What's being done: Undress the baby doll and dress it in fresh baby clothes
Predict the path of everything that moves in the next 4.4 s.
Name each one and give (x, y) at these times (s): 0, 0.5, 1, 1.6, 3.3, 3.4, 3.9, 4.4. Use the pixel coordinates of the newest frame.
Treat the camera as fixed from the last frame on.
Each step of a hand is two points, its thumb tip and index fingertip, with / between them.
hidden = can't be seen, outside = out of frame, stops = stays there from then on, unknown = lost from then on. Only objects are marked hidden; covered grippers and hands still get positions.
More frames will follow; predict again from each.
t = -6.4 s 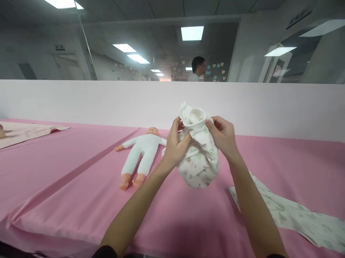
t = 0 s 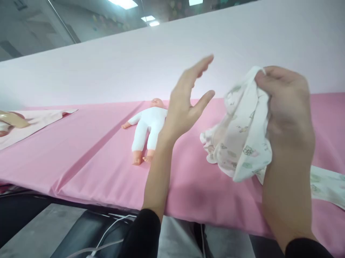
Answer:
white printed baby shirt: (241, 133) (234, 134) (221, 140) (225, 137) (229, 137) (222, 140) (207, 140) (201, 133)
left hand: (219, 93)/(218, 60) (228, 94)/(219, 103) (232, 102)/(229, 111) (210, 117)/(209, 121) (163, 87)/(161, 98) (170, 97)/(168, 105) (172, 117)/(171, 119) (172, 114)/(171, 116)
right hand: (256, 75)/(250, 82) (239, 85)/(230, 82) (226, 96)/(221, 97) (238, 87)/(265, 95) (303, 69)/(296, 66) (269, 88)/(267, 86) (233, 118)/(233, 118) (228, 115)/(228, 115)

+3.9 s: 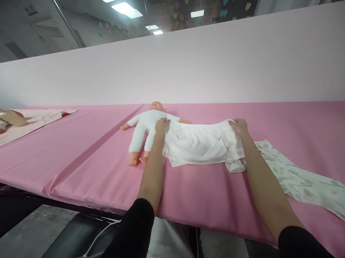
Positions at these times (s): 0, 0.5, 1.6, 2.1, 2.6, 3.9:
baby doll with white cloth body: (149, 123) (149, 123) (147, 124) (148, 112) (201, 131) (203, 135)
white printed baby shirt: (202, 143) (197, 136) (200, 136) (200, 136) (200, 136) (175, 145)
right hand: (229, 122)/(229, 123) (225, 119)/(225, 120) (150, 124)/(150, 127) (154, 111)/(157, 110) (209, 135)/(210, 134) (166, 143)/(165, 135)

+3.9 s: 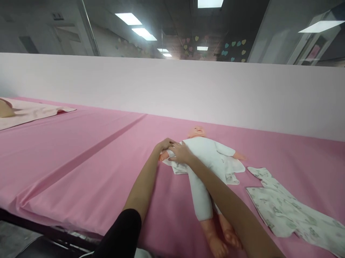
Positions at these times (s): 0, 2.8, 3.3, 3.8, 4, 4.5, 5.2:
baby doll with white cloth body: (205, 154) (207, 162) (208, 161) (210, 162) (208, 162) (200, 164) (201, 169)
white printed baby shirt: (181, 163) (180, 158) (183, 160) (183, 160) (182, 160) (178, 152) (190, 151)
left hand: (172, 149)/(178, 147) (181, 139)/(178, 139) (200, 140)/(197, 141) (200, 137)/(198, 140) (197, 137)/(197, 137) (208, 140)/(211, 131) (223, 155)/(233, 140)
right hand: (169, 159)/(169, 150) (215, 146)/(218, 152) (210, 146)/(226, 147) (209, 147)/(220, 144) (207, 147)/(217, 139) (200, 146)/(210, 141) (232, 148)/(233, 148)

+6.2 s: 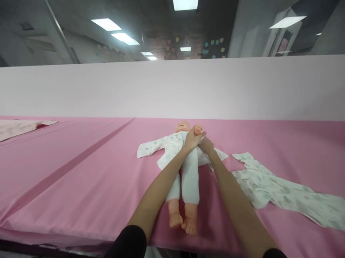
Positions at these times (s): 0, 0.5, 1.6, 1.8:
left hand: (205, 131)/(202, 129) (202, 133)/(203, 121) (210, 142)/(207, 140) (209, 140)/(206, 139)
right hand: (197, 142)/(203, 138) (218, 132)/(214, 128) (213, 133)/(210, 128) (217, 132)/(215, 124)

